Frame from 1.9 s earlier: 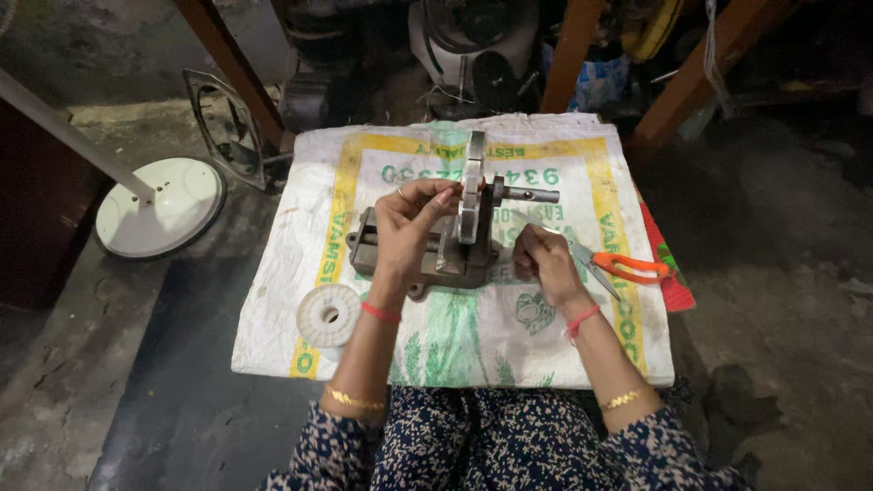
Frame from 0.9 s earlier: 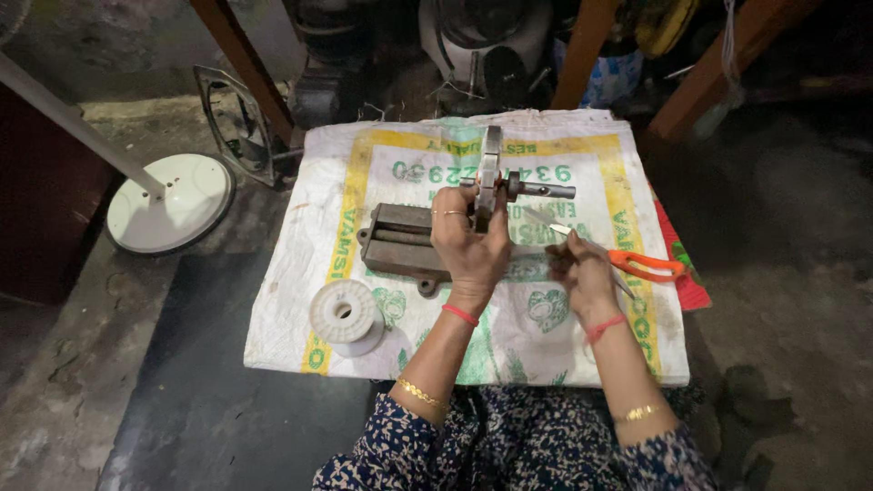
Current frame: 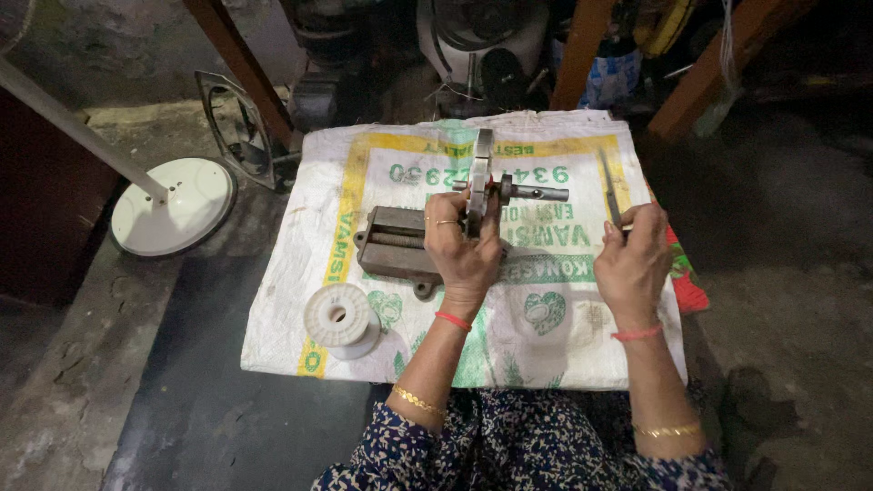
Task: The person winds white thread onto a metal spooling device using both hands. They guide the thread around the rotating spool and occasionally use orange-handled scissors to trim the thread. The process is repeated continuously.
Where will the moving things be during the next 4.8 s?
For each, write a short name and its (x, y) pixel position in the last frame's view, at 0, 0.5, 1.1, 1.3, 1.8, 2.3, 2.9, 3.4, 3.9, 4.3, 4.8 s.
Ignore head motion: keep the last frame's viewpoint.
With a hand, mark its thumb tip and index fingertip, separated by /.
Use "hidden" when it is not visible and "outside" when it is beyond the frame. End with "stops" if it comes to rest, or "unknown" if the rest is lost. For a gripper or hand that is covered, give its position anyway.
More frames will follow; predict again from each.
orange-handled scissors: (629, 237) (633, 245) (642, 225) (646, 221) (639, 232) (654, 249) (646, 253) (643, 258) (643, 259) (624, 271) (625, 268)
right hand: (611, 226)/(626, 217) (568, 224)/(556, 208) (572, 215)/(551, 198) (569, 214)/(547, 197) (567, 228)/(543, 205) (580, 226)/(558, 211) (554, 223)/(540, 201) (551, 224)/(538, 202) (549, 224)/(539, 204) stops

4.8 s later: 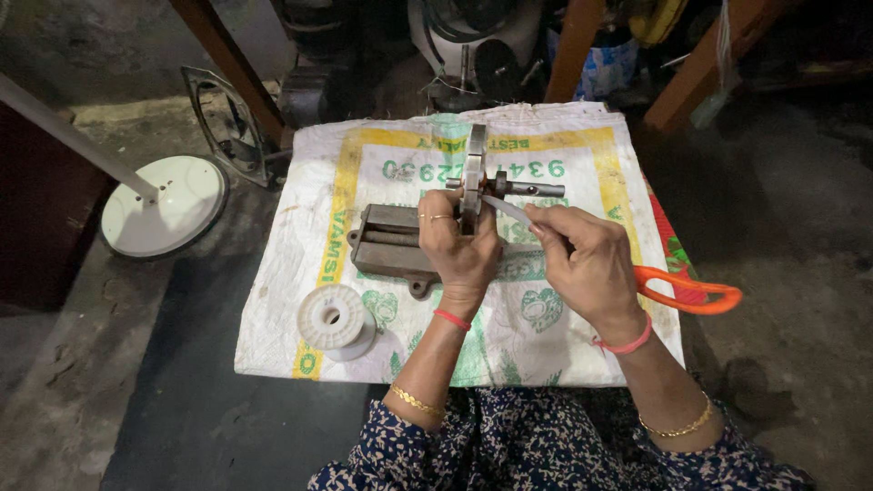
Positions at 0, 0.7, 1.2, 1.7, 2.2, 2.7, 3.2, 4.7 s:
orange-handled scissors: (622, 266) (623, 254) (620, 259) (627, 279) (630, 254) (621, 239) (608, 247) (615, 290)
left hand: (483, 201)/(465, 198) (489, 210)/(467, 198) (482, 218)/(467, 194) (477, 232)/(457, 211) stops
right hand: (538, 225)/(531, 206) (538, 220)/(532, 202) (549, 231)/(533, 212) (547, 246)/(538, 230) (543, 235)/(527, 221) (536, 226)/(517, 218) (517, 217)/(516, 213) (494, 209)/(492, 183)

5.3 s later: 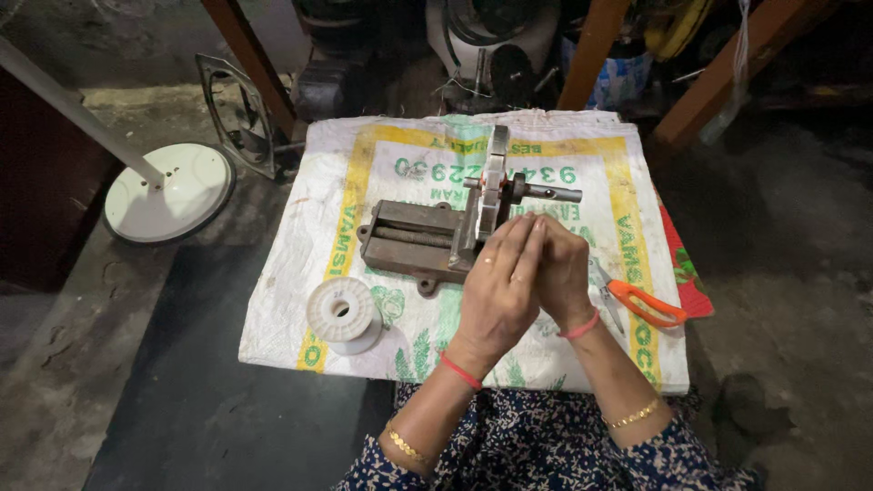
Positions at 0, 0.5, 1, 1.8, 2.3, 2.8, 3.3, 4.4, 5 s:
thin winding thread: hidden (554, 257) (501, 238) (478, 206) (477, 198) (483, 192) (532, 198) (505, 230) (528, 246)
left hand: (528, 261)/(531, 221) (525, 262)/(531, 244) (492, 238)/(497, 243) (451, 200)/(450, 211) (451, 190)/(446, 201) (452, 174)/(444, 187) (473, 195)/(470, 197) (470, 193)/(468, 185) (530, 270)/(532, 238)
right hand: (522, 229)/(523, 227) (575, 268)/(577, 265) (523, 234)/(506, 226) (514, 221)/(507, 209) (511, 217)/(505, 206) (522, 221)/(517, 214) (589, 194)/(578, 205) (527, 251)/(536, 257) (546, 263)/(537, 262)

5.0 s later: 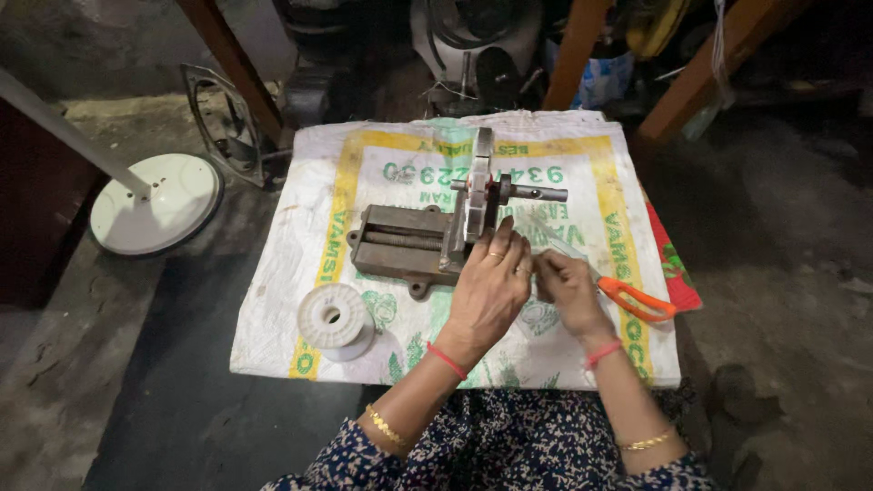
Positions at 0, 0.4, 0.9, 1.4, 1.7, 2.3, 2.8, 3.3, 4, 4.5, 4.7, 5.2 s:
thin winding thread: (523, 249) (537, 260) (531, 254) (524, 248) (543, 260) (497, 237) (480, 218) (476, 207) (500, 200) (504, 196) (506, 206) hidden
left hand: (524, 273)/(525, 241) (522, 286)/(525, 274) (539, 354)/(542, 340) (507, 269)/(520, 231) (513, 273)/(525, 259) (479, 245)/(475, 247) (462, 212)/(455, 217) (453, 199)/(446, 205) (463, 191)/(455, 195) (469, 191)/(463, 193) stops
right hand: (541, 266)/(532, 265) (585, 246)/(569, 251) (499, 229)/(490, 229) (527, 258)/(523, 258) (560, 267)/(559, 257) (504, 238)/(499, 224) (497, 231)/(494, 217) (498, 221)/(493, 211) (529, 215)/(528, 213) (539, 204)/(540, 205) (539, 220)/(538, 219) (533, 250)/(522, 248)

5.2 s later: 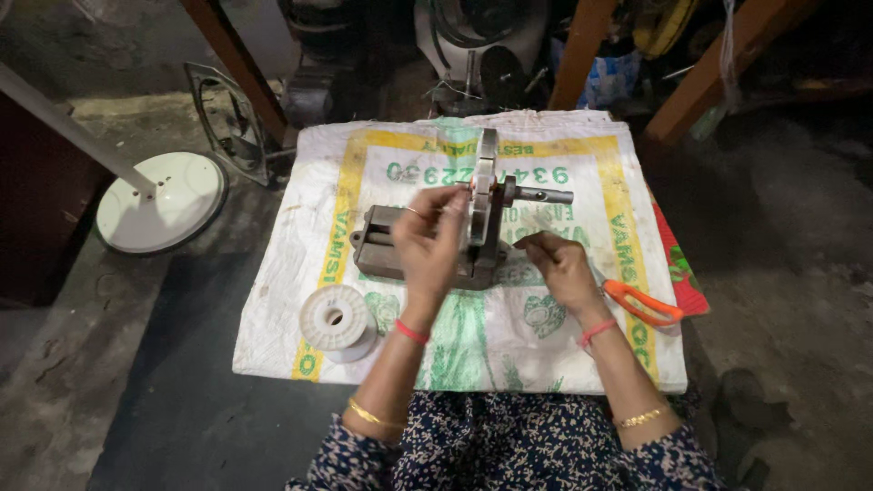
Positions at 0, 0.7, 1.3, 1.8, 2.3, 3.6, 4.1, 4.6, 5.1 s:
left hand: (461, 198)/(458, 188) (490, 201)/(466, 199) (490, 199)/(467, 202) (502, 207)/(467, 195) (492, 207)/(473, 195) (499, 282)/(508, 268) (486, 292)/(489, 274) (478, 297)/(478, 280) (476, 296)/(476, 283)
right hand: (529, 248)/(517, 247) (505, 261)/(499, 266) (504, 263)/(501, 270) (503, 257)/(501, 263) (505, 258)/(503, 265) (514, 260)/(508, 258) (499, 216)/(492, 227) (499, 217)/(501, 229) (499, 225)/(503, 234)

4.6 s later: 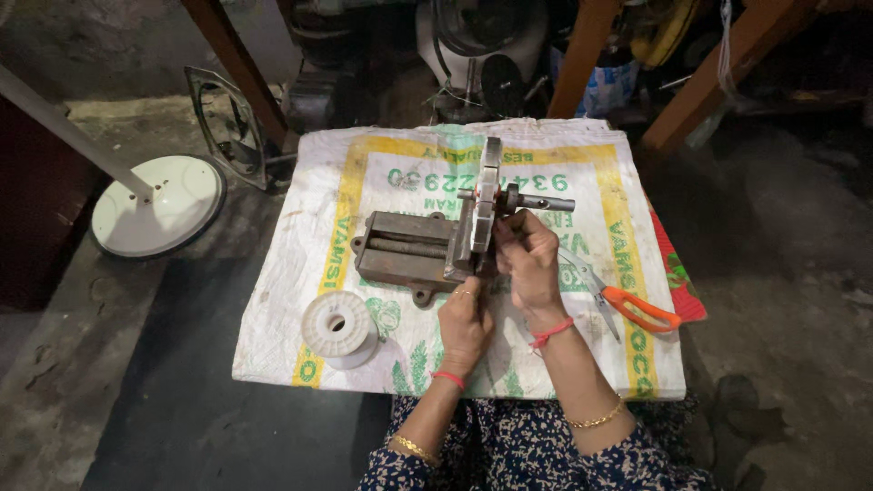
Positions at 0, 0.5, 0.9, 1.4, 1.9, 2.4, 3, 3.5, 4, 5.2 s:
thin winding thread: hidden hidden hidden hidden hidden (528, 271) (506, 252) (501, 245) (470, 223) (471, 211)
left hand: (479, 303)/(479, 287) (477, 302)/(477, 289) (479, 304)/(477, 292) (487, 295)/(481, 273) (517, 285)/(525, 249) (511, 280)/(518, 261) (511, 268)/(514, 269) (490, 267)/(492, 267) (443, 227)/(443, 229) (443, 201)/(441, 208)
right hand: (501, 224)/(503, 236) (501, 232)/(505, 241) (499, 238)/(501, 246) (498, 246)/(498, 251) (529, 265)/(519, 266) (543, 281)/(540, 277) (515, 248)/(500, 227) (506, 236)/(498, 219) (501, 238)/(492, 220) (505, 243)/(491, 224)

